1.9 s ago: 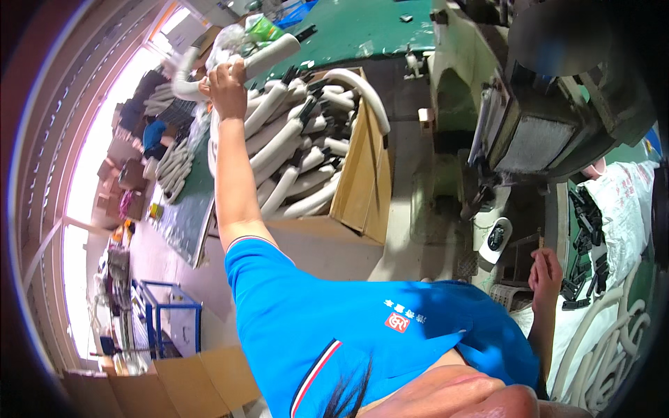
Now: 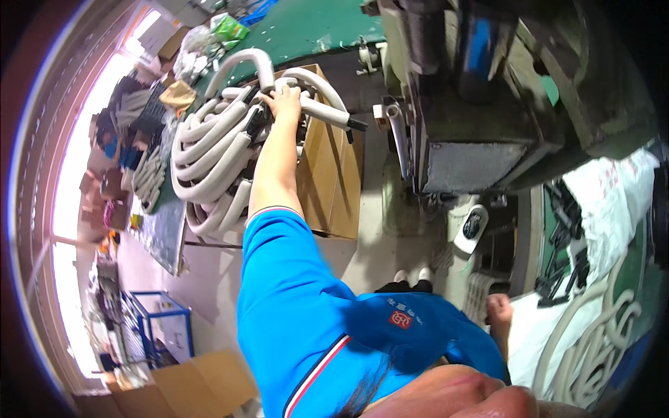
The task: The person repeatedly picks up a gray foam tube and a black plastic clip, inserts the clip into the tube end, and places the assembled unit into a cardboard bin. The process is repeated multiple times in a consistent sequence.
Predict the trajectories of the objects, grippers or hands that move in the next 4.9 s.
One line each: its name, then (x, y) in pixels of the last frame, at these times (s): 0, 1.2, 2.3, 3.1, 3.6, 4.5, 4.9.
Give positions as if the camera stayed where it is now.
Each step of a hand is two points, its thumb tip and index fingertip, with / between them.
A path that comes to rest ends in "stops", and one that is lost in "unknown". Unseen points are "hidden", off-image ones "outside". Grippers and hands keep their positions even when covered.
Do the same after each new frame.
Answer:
curved gray foam tube with black ends: (259, 62) (253, 61) (232, 103) (219, 103) hidden hidden hidden
curved gray foam tube: hidden hidden hidden hidden (550, 334) (577, 313) (509, 280)
black plastic clip: hidden hidden hidden hidden hidden (556, 290) (543, 284)
left hand: (295, 96)/(296, 92) (240, 79)/(237, 64) (226, 124)/(226, 124) (228, 225)/(234, 208) (308, 256)/(314, 245) (507, 308)/(521, 272) (503, 294)/(526, 256)
right hand: (493, 299)/(489, 300) (278, 65)/(276, 51) (256, 99)/(244, 100) (275, 98)/(272, 96) (411, 260)/(412, 256) (548, 317)/(563, 320) (541, 292)/(546, 285)

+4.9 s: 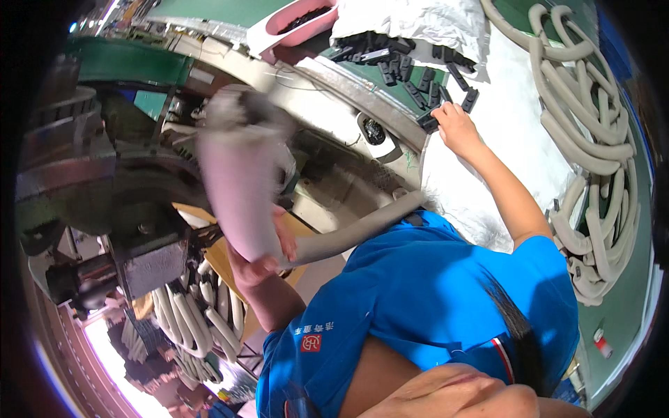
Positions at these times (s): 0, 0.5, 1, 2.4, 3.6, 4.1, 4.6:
curved gray foam tube: (274, 249) (303, 249) (293, 275) (254, 254) (252, 270) (269, 287) (290, 299)
black plastic clip: (429, 121) (348, 181) (300, 237) (273, 149) (262, 211) (281, 243) (333, 277)
left hand: (278, 266)/(277, 207) (314, 256)/(299, 240) (310, 279)/(299, 271) (273, 240)/(271, 235) (271, 266)/(264, 257) (285, 289)/(275, 280) (321, 288)/(313, 277)
right hand: (441, 125)/(436, 117) (355, 174)/(340, 173) (305, 227)/(304, 227) (284, 146)/(276, 137) (254, 185)/(251, 180) (256, 197)/(262, 198) (309, 271)/(321, 269)

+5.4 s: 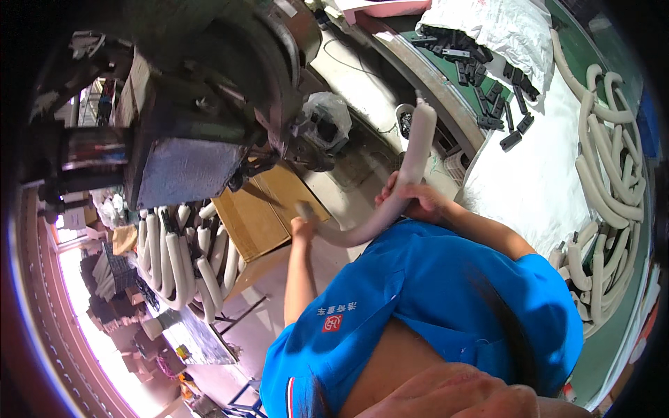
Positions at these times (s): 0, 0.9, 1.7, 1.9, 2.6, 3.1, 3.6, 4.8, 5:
curved gray foam tube: (378, 222) (378, 197) (326, 244) (328, 234) (302, 203) (288, 191) (283, 185) (296, 269) (307, 268)
black plastic clip: (510, 140) (445, 141) (349, 186) (334, 180) (305, 152) (308, 153) (313, 151) (350, 254) (356, 256)
left hand: (311, 214)/(308, 215) (385, 207)/(376, 187) (347, 246)/(337, 233) (338, 240)/(327, 228) (309, 211)/(296, 200) (294, 199)/(285, 185) (292, 188)/(278, 174) (325, 270)/(316, 258) (339, 269)/(330, 255)
right hand: (400, 189)/(385, 186) (457, 116)/(452, 129) (352, 152)/(353, 158) (341, 147)/(343, 152) (307, 130)/(306, 122) (310, 127)/(309, 116) (316, 114)/(335, 129) (350, 231)/(373, 240) (356, 237)/(377, 246)

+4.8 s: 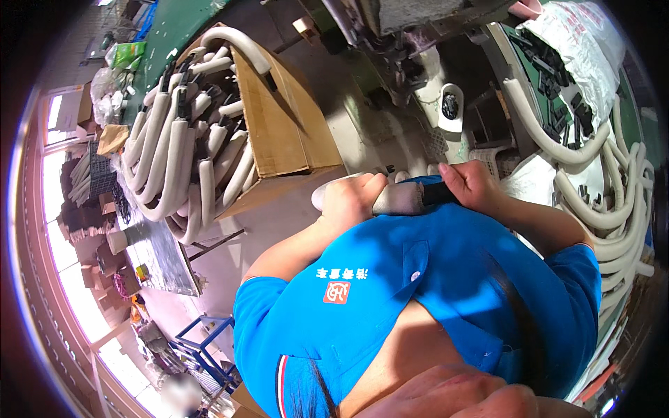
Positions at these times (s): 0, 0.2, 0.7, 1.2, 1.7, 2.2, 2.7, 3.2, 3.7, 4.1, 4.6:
curved gray foam tube: (350, 195) (363, 198) (344, 191) (389, 183) (413, 173) (404, 171) (419, 175) (371, 184) (331, 216) (236, 243) (88, 165)
black plastic clip: hidden hidden (402, 120) hidden hidden hidden (547, 121) (458, 141) (382, 163) (261, 169) hidden
black plastic clip: (440, 193) (439, 199) (449, 196) (438, 137) (485, 125) (456, 93) (433, 88) (437, 107) (433, 175) (409, 169) (135, 49)
left hand: (384, 207)/(380, 188) (401, 210)/(395, 191) (399, 215)/(391, 196) (409, 183)/(393, 164) (433, 176)/(421, 154) (428, 178)/(410, 143) (442, 185)/(429, 165) (390, 193)/(379, 171) (386, 211)/(374, 200) (284, 229)/(287, 218) (109, 119)/(107, 106)
right hand: (440, 169)/(452, 189) (438, 179)/(449, 198) (452, 176)/(461, 182) (453, 164)/(434, 153) (479, 142)/(476, 129) (472, 177)/(471, 113) (426, 193)/(431, 151) (477, 86)/(443, 78) (416, 170)/(429, 176) (399, 151)/(399, 168) (458, 122)/(450, 134)

